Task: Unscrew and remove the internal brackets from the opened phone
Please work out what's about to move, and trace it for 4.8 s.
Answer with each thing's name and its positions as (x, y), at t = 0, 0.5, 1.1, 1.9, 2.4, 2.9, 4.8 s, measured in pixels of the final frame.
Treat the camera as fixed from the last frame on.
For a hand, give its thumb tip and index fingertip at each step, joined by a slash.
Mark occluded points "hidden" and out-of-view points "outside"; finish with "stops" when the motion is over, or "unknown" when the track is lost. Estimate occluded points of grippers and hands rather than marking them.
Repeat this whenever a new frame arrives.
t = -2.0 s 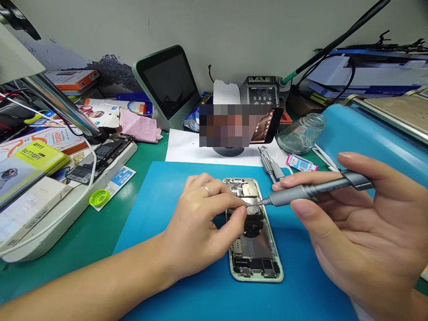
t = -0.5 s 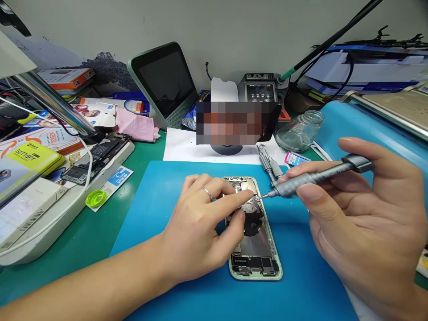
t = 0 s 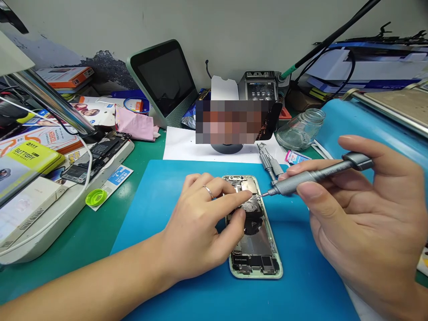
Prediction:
gray precision screwdriver: (316, 177) (310, 180) (308, 181) (307, 182) (326, 198) (288, 253) (247, 258)
left hand: (240, 205)/(254, 196) (242, 204)/(251, 203) (242, 203)/(250, 206) (239, 203)/(248, 207) unknown
right hand: (292, 181)/(340, 135) (289, 184)/(334, 139) (285, 185)/(330, 137) (284, 188)/(328, 140) (296, 199)/(373, 151) (268, 253)/(262, 233) (276, 259)/(249, 227)

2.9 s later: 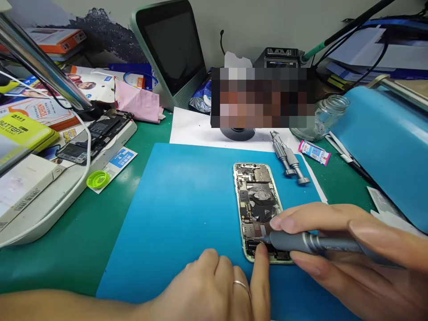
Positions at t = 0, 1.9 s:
gray precision screwdriver: (328, 244) (290, 249)
left hand: (277, 301)/(254, 249) (289, 313)/(255, 245)

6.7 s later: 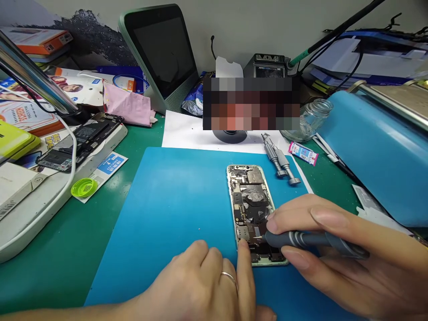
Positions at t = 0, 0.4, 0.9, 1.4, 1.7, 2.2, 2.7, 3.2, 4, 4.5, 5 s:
gray precision screwdriver: (311, 240) (339, 274) (326, 293) (314, 309) (343, 253) (299, 225) (299, 204) (303, 192) (313, 200) (311, 195) (306, 195)
left hand: (274, 297)/(250, 241) (263, 278)/(245, 259) (255, 281)/(301, 256) (261, 280)/(277, 253) (262, 281)/(255, 250) (277, 301)/(252, 249) (262, 283)/(256, 245) (253, 264)/(252, 234) outside/(268, 298) (242, 304)/(260, 286) (243, 299)/(257, 285)
right hand: (283, 239)/(285, 216) (294, 271)/(293, 261) unknown

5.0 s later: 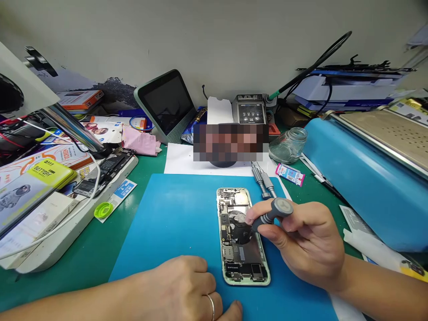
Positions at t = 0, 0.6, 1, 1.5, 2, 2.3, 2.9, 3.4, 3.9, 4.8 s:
gray precision screwdriver: (267, 218) (265, 218) (262, 223) (247, 233) (234, 239) (232, 239) (229, 240) (226, 242) (227, 241) (227, 234)
left hand: (225, 317)/(238, 303) (239, 318)/(238, 295) (235, 297)/(235, 266) (234, 293)/(232, 252) (235, 293)/(228, 256) (235, 291)/(225, 257) (234, 292)/(227, 256) (236, 292)/(224, 264) (235, 291)/(220, 278) (235, 291)/(217, 284)
right hand: (258, 223)/(290, 239) (256, 227)/(282, 223) (254, 230)/(266, 204) (240, 235)/(240, 209) (231, 240)/(228, 228) (230, 242)/(225, 227) (229, 244)/(222, 228) (230, 246)/(216, 232) (234, 246)/(223, 235) (233, 239)/(220, 222)

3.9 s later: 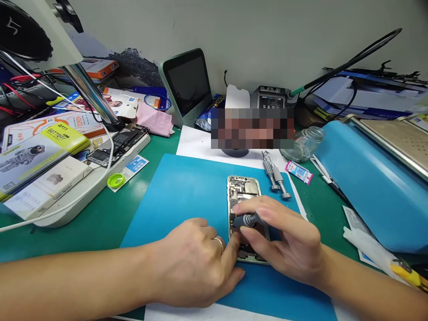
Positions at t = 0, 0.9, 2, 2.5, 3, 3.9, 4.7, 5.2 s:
left hand: (245, 266)/(228, 255) (245, 266)/(226, 260) (243, 264)/(236, 239) (244, 265)/(236, 238) (242, 263)/(234, 238) (241, 262)/(235, 231) stops
right hand: (250, 227)/(253, 211) (249, 221)/(249, 199) (243, 224)/(249, 200) (243, 218)/(249, 195) (243, 225)/(243, 201) (241, 219)/(237, 197) (243, 221)/(235, 210) (238, 221)/(230, 211)

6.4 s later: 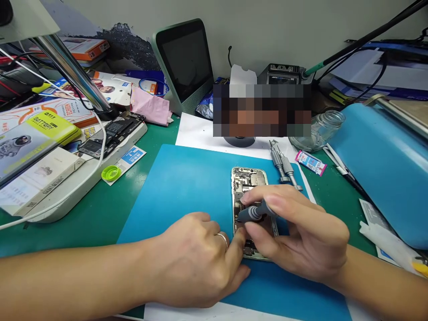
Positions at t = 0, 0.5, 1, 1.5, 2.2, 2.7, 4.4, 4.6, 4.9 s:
gray precision screwdriver: (255, 212) (252, 216) (254, 215) (260, 204) (267, 225) (268, 226) (266, 241) stops
left hand: (248, 262)/(227, 259) (245, 260)/(225, 258) (247, 260)/(238, 240) (248, 263)/(244, 229) (250, 275)/(246, 239) (250, 273)/(245, 240) (251, 271)/(228, 270) stops
right hand: (251, 216)/(253, 200) (255, 219)/(248, 219) (253, 217)/(252, 202) (252, 210)/(262, 181) (256, 226)/(253, 216) (255, 229)/(242, 220) (257, 236)/(249, 241) (256, 239)/(245, 229) (259, 245)/(243, 225)

